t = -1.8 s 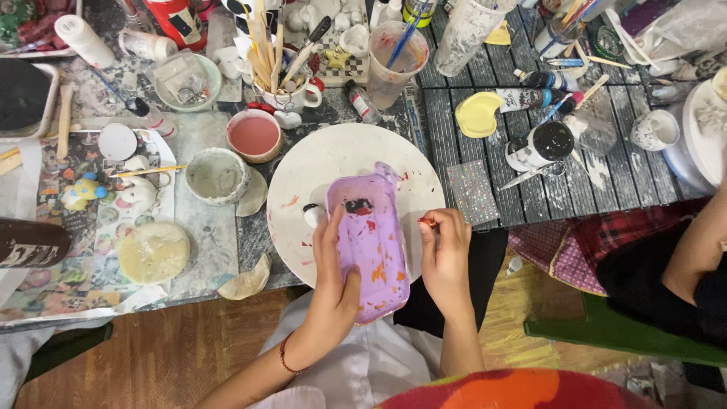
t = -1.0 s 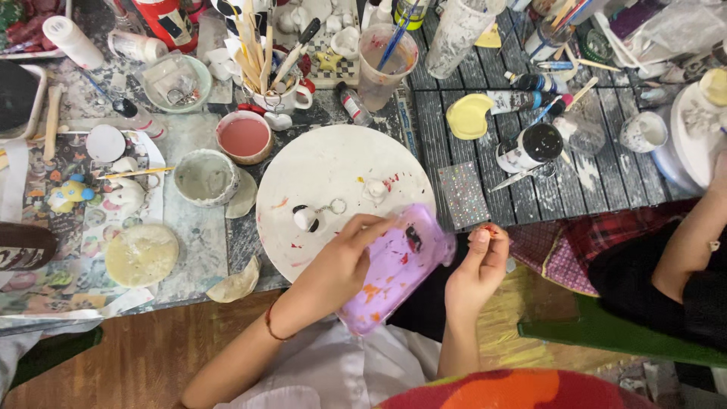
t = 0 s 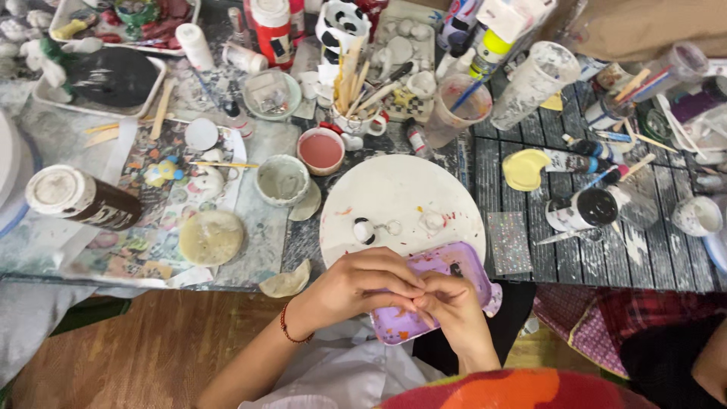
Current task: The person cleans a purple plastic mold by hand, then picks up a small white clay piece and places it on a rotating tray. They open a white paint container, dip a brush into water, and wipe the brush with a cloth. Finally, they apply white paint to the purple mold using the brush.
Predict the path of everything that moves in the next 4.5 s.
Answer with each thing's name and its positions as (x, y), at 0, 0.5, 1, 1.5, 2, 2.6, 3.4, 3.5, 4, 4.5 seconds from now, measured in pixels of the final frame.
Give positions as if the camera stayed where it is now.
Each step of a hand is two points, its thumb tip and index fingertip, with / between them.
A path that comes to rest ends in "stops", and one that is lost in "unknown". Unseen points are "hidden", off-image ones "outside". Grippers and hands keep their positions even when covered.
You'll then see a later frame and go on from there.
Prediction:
purple plastic mold tray: (434, 293) (434, 293) (434, 293) (434, 293) (434, 293) (430, 282) (458, 248) (457, 244) (499, 227) (535, 252)
left hand: (405, 310)/(412, 291) (385, 264)/(390, 249) (335, 238)/(338, 225) (310, 241)/(310, 231) (319, 235)/(319, 227) (343, 226)/(346, 200) (352, 271)/(349, 254) (353, 268)/(353, 254) (371, 278)/(372, 267) (435, 304)/(436, 293)
right hand: (415, 295)/(409, 296) (400, 248)/(391, 253) (349, 227)/(341, 231) (324, 229)/(334, 226) (338, 218)/(333, 214) (450, 250)/(450, 238) (415, 313)/(429, 279) (427, 305)/(437, 281) (499, 285)/(505, 278) (534, 307)/(538, 301)

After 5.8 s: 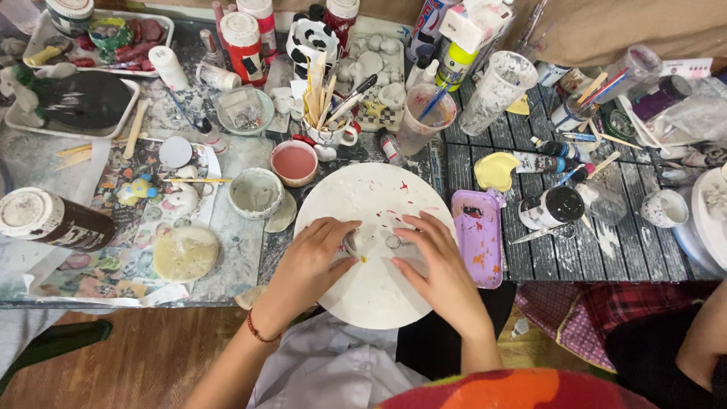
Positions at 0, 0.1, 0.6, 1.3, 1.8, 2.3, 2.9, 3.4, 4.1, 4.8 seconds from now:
small white clay piece: (353, 241) (353, 241) (369, 222) (398, 189) (369, 128) (381, 131) hidden hidden hidden hidden
black and white clay keychain: hidden hidden (417, 235) (409, 228) (409, 228) (409, 228) (409, 228) (413, 224) (371, 227) (382, 230)
left hand: (353, 262)/(356, 224) (357, 261)/(360, 226) (364, 237)/(377, 204) (392, 211)/(400, 165) (348, 181)/(356, 160) (292, 173)/(297, 150) (346, 174)/(352, 157) (395, 239)/(400, 207) (360, 234)/(363, 209) (343, 200)/(339, 194)
right hand: (395, 264)/(398, 233) (396, 260)/(400, 226) (411, 249)/(426, 225) (389, 202)/(397, 175) (369, 140)/(366, 120) (388, 134)/(385, 121) (380, 115)/(378, 98) (407, 242)/(412, 209) (366, 241)/(369, 212) (351, 206)/(351, 183)

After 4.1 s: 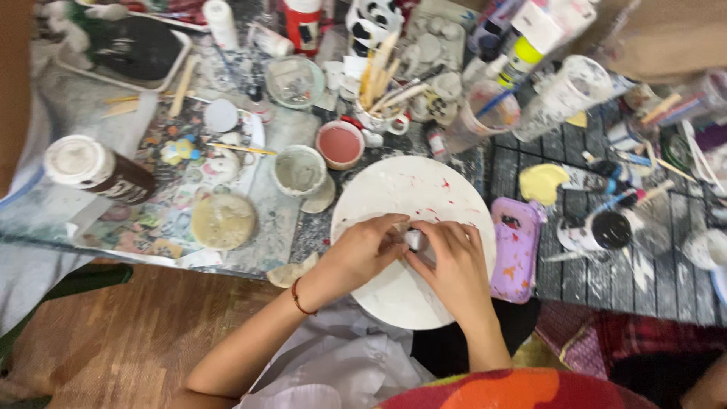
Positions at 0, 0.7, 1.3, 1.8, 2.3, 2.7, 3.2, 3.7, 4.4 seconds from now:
white paint bottle: (222, 25) (222, 25) (222, 25) (222, 25) (222, 25) (222, 25) (250, 29) (289, 34) (459, 194)
white bottle cap: (217, 11) (217, 11) (217, 11) (217, 11) (217, 11) (217, 11) (247, 18) (287, 27) (461, 191)
left hand: (402, 246)/(409, 221) (392, 210)/(388, 203) (382, 198)/(401, 169) (380, 165)/(383, 149) (349, 145)/(352, 128) (295, 83)/(294, 76) (249, 30)/(235, 12) (301, 40)/(281, 12) (481, 200)/(451, 168)
right hand: (407, 254)/(416, 226) (401, 220)/(406, 195) (411, 174)/(415, 161) (392, 152)/(396, 133) (359, 128)/(365, 113) (316, 71)/(311, 59) (277, 38)/(273, 33) (298, 69)/outside (443, 222)/(467, 183)

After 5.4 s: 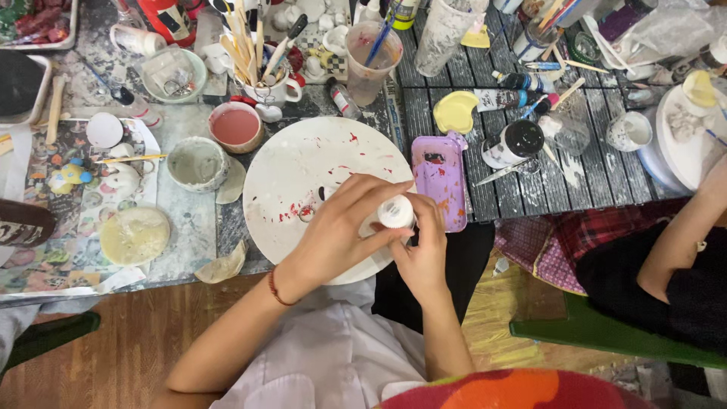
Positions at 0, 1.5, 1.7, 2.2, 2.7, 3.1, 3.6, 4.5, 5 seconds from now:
white paint bottle: (394, 214) (386, 186) (383, 186) (381, 179) stops
white bottle cap: (395, 211) hidden hidden hidden (332, 150) stops
blue paintbrush: (378, 43) (378, 43) (378, 43) (378, 43) (378, 43) (378, 43) (378, 43) (383, 37) outside
thin dark blue paintbrush: hidden hidden hidden hidden hidden (409, 44) (395, 43) (387, 15) outside
left hand: (406, 237)/(409, 183) (339, 159)/(341, 131) (330, 163)/(344, 131) (329, 159)/(329, 120) (319, 131)/(316, 103) (324, 122)/(323, 95) (327, 82)/(340, 55) (367, 13)/(374, 3) outside
right hand: (390, 227)/(407, 196) (373, 203)/(399, 166) (373, 206)/(401, 168) (364, 161)/(370, 130) (384, 78)/(390, 56) (445, 16)/(436, 20) (420, 10)/(413, 14) (394, 8)/outside outside

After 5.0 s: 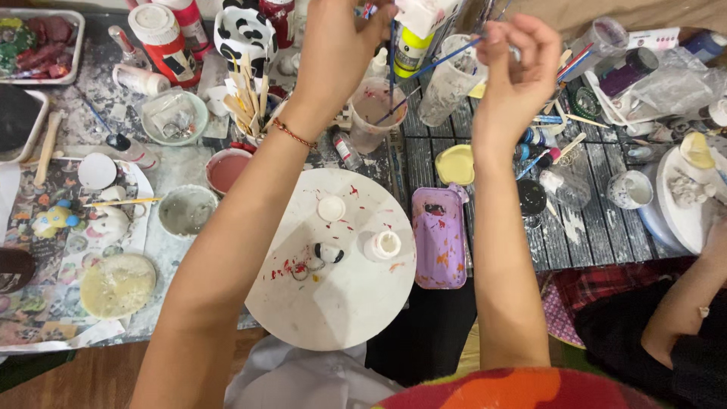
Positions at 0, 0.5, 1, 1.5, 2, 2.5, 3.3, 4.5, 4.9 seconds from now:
blue paintbrush: (443, 58) (441, 79) (450, 81) (469, 137) (488, 196) (394, 245) (357, 262) (382, 176) (380, 218)
thin dark blue paintbrush: (392, 62) (385, 58) (379, 61) (391, 83) (403, 105) stops
left hand: (391, 12)/outside (387, 2)/outside (383, 12)/outside (424, 86)/(431, 72) (367, 206)/(379, 176) (288, 307)/(291, 293) (238, 320)/(227, 295) (232, 90)/(221, 81) (217, 128)/(215, 131)
right hand: (497, 32)/(517, 22) (484, 61)/(509, 47) (498, 70)/(518, 68) (412, 115)/(419, 104) (501, 195)/(489, 187) (425, 249)/(426, 242) (379, 261)/(379, 260) (382, 172)/(388, 170) (409, 223)/(410, 217)

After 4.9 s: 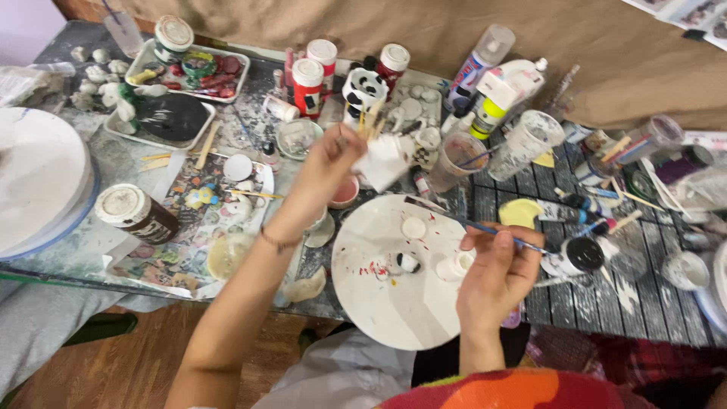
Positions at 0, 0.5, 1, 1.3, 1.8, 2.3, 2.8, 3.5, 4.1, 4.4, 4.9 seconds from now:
blue paintbrush: (483, 227) (498, 298) (533, 357) (587, 380) (538, 359) (555, 388) (558, 388) (577, 396) (554, 383) outside outside
white wiping cloth: (383, 162) (482, 290) (486, 314) (432, 264) (511, 347) (508, 351) (513, 355) (518, 353) (499, 354) (502, 367) (493, 355)
left hand: (361, 147)/(358, 148) (464, 316)/(469, 264) (478, 326)/(488, 302) (433, 279)/(442, 254) (508, 360)/(514, 338) (508, 356)/(514, 341) (503, 364)/(526, 334) (499, 366)/(510, 315) (476, 325)/(480, 329) (483, 326)/(476, 338) (487, 331)/(474, 339)
right hand: (506, 236)/(505, 233) (520, 313)/(517, 311) (544, 371)/(541, 363) (618, 407)/outside (564, 379)/(555, 377) (574, 408)/(566, 404) (538, 368)/(541, 354) (559, 373)/(564, 365) (532, 366)/(535, 360) outside outside

